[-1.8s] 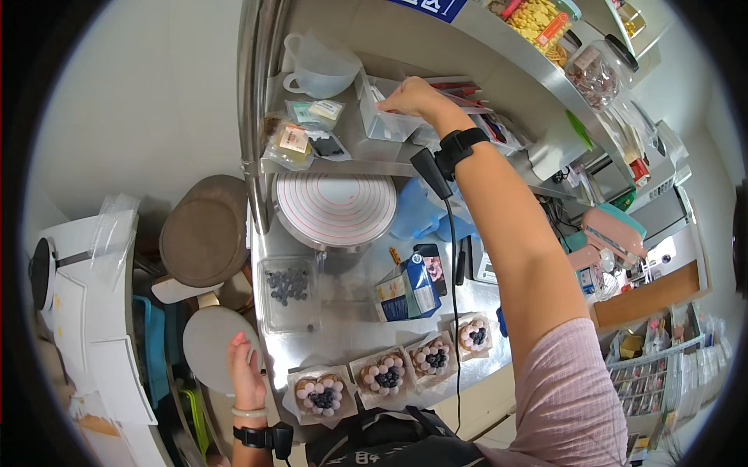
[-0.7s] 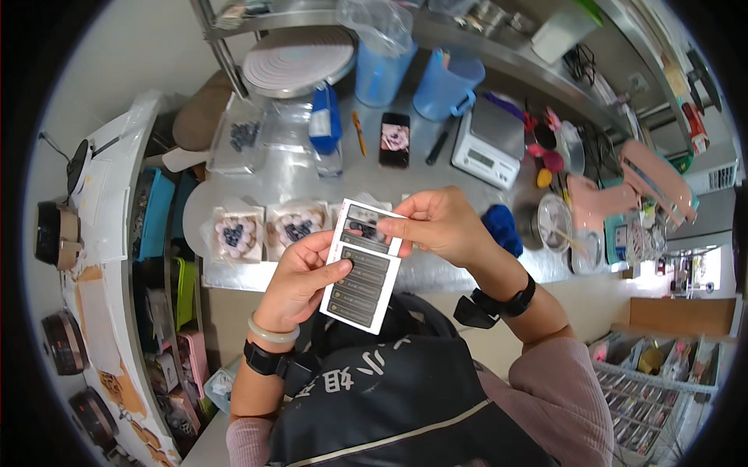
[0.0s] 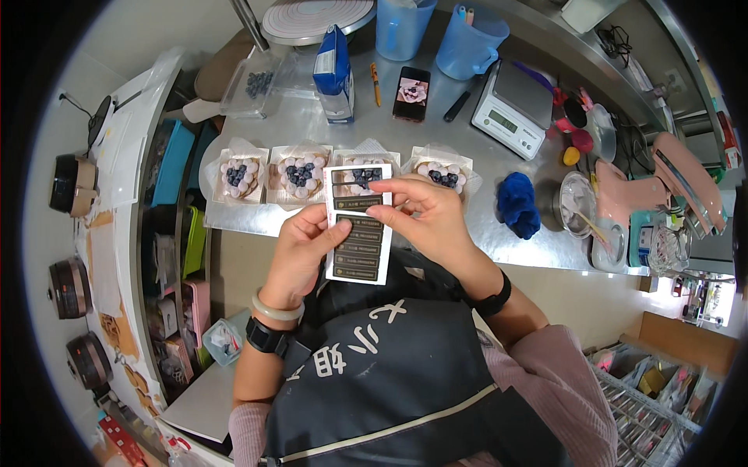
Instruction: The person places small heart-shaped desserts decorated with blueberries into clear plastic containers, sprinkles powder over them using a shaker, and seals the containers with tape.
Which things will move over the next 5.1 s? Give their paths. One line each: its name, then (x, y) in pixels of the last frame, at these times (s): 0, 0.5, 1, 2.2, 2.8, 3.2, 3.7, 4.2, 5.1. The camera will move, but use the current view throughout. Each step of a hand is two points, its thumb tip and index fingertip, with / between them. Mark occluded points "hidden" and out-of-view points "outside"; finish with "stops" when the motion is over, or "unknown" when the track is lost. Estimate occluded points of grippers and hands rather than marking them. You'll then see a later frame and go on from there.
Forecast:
white sheet of black cake tags: (359, 224) (363, 216) (372, 231) (371, 236) (361, 230) (358, 233) (357, 227) (347, 231) (325, 243)
left hand: (346, 224)/(352, 206) (348, 209)/(362, 210) (349, 225)/(362, 229) (358, 237)/(368, 236) (348, 231)/(358, 227) (345, 233)/(353, 228) (344, 231)/(355, 226) (334, 235)/(347, 232) (304, 240)/(323, 242)
right hand: (376, 211)/(375, 187) (383, 220)/(383, 202) (396, 234)/(398, 225) (460, 172)/(458, 170) (451, 166)/(450, 160) (460, 171)/(460, 166) (462, 164)/(464, 160) (364, 235)/(357, 221) (345, 238)/(349, 231)

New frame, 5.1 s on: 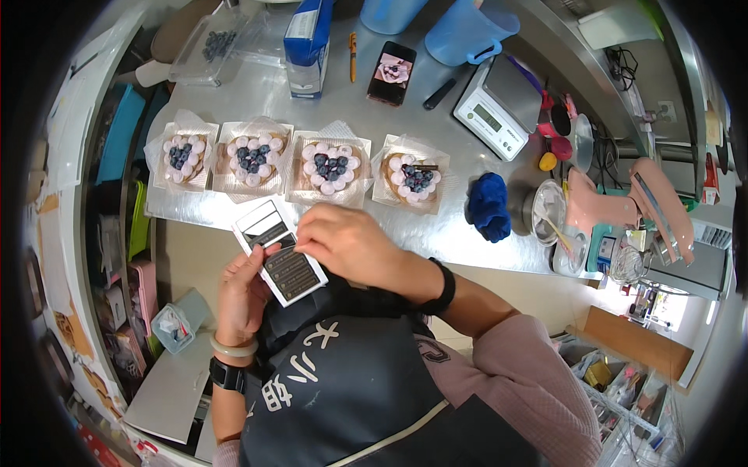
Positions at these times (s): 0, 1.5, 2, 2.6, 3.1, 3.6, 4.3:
white sheet of black cake tags: (280, 252) (262, 242) (227, 256) (210, 214) (196, 191) (209, 176) (228, 211)
left hand: (255, 247)/(276, 248) (255, 255)/(266, 242) (220, 264)/(229, 250) (208, 250)/(213, 232) (201, 241)/(213, 228) (208, 223)/(217, 217) (212, 212)/(222, 206)
right hand: (304, 247)/(309, 239) (287, 251)/(277, 240) (256, 264)/(248, 247) (250, 247)/(245, 231) (248, 230)/(253, 223) (251, 224)/(249, 205) (371, 146)/(360, 127)

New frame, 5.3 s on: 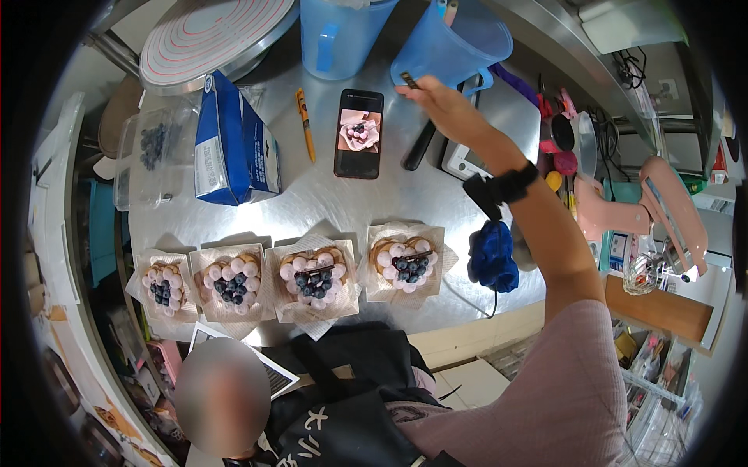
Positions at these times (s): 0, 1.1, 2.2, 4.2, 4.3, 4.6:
white sheet of black cake tags: (243, 355) (231, 361) (229, 358) (215, 381) stops
small black and gold cake tag: (409, 81) (260, 355) (256, 325) (238, 263) stops
left hand: (235, 374)/(236, 361) (228, 376)/(228, 366) (222, 368)/(221, 353) (208, 396)/(205, 383) stops
right hand: (410, 94)/(411, 93) (275, 365)/(275, 356) (279, 333)/(275, 323) (249, 262)/(244, 258) stops

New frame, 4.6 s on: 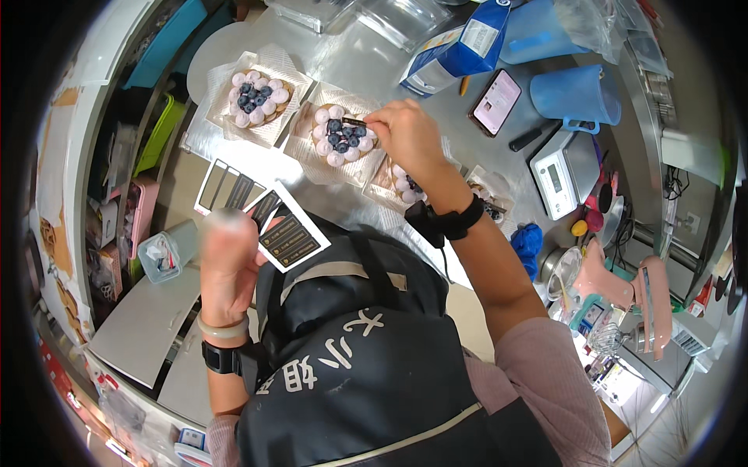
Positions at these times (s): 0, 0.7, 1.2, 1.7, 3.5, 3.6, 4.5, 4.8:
white sheet of black cake tags: (262, 215) (236, 184) (200, 180) (188, 169) hidden hidden hidden hidden
left hand: (242, 225)/(249, 212) (250, 206)/(264, 199) (206, 196)/(224, 184) (188, 185)/(206, 171) (160, 156)/(184, 151) (162, 156)/(186, 151) (183, 316)/(185, 309) (178, 357)/(178, 354)
right hand: (374, 125)/(371, 120) (296, 221)/(289, 209) (265, 177)/(263, 171) (285, 84)/(283, 79) unknown

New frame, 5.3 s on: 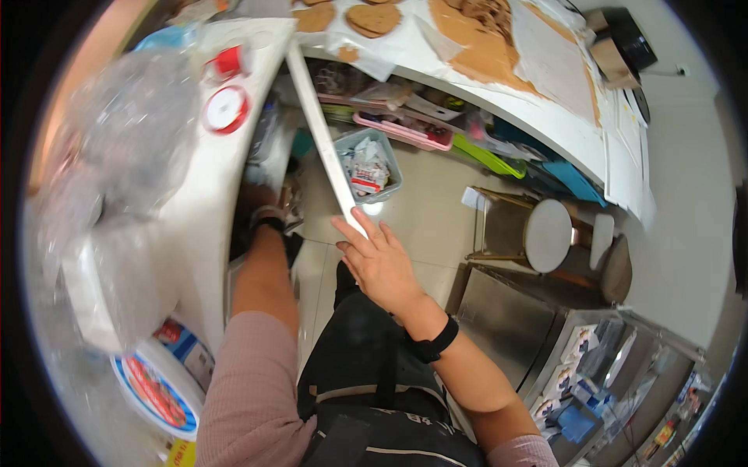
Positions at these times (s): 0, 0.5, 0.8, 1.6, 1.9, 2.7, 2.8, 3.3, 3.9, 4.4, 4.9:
white cabinet door: (325, 146) (332, 143) (370, 184) hidden hidden hidden hidden hidden hidden hidden (371, 223)
stainless steel powder shaker: hidden (242, 189) (347, 283) (525, 450) (527, 440) (529, 442) (527, 444) (534, 436) (526, 445) stops
left hand: (259, 185)/(251, 180) (249, 189)/(232, 188) (348, 274)/(340, 260) (532, 404)/(530, 401) (537, 399)/(536, 398) (521, 388)/(520, 387) (522, 388)/(521, 386) (527, 401)/(526, 401) stops
right hand: (346, 257)/(347, 251) (342, 264)/(335, 249) (419, 311)/(417, 290) (531, 453)/(527, 453) (531, 446)/(527, 450) (533, 447)/(529, 450) (533, 449)/(527, 452) (537, 443)/(532, 446) (530, 450)/(524, 453) stops

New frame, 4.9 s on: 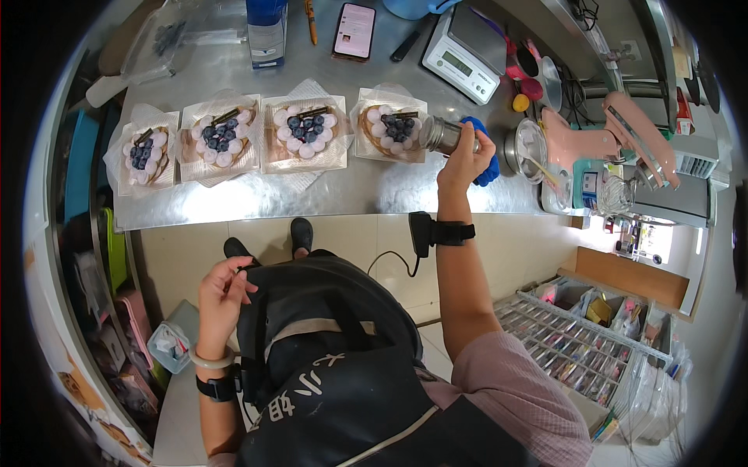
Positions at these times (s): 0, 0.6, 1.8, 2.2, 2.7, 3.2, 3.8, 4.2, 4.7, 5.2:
stainless steel powder shaker: (449, 138) (362, 109) (361, 101) (366, 115) (241, 100) (228, 103) (255, 104) (259, 103) (225, 101) (163, 116)
left hand: (243, 272)/(250, 261) (239, 275)/(246, 263) (232, 279)/(238, 268) (226, 283)/(230, 273) (212, 293)/(216, 282) (196, 295)/(199, 283) (189, 291)/(193, 279) (185, 292)/(188, 280) (173, 293)/(176, 281) (143, 296)/(145, 284)
right hand: (470, 126)/(475, 132) (381, 88)/(399, 89) (373, 80)/(393, 81) (374, 96)/(391, 95) (252, 72)/(279, 65) (229, 78)/(255, 70) (260, 78)/(284, 71) (258, 77)/(282, 69) (225, 74)/(250, 65) (156, 92)/(177, 79)

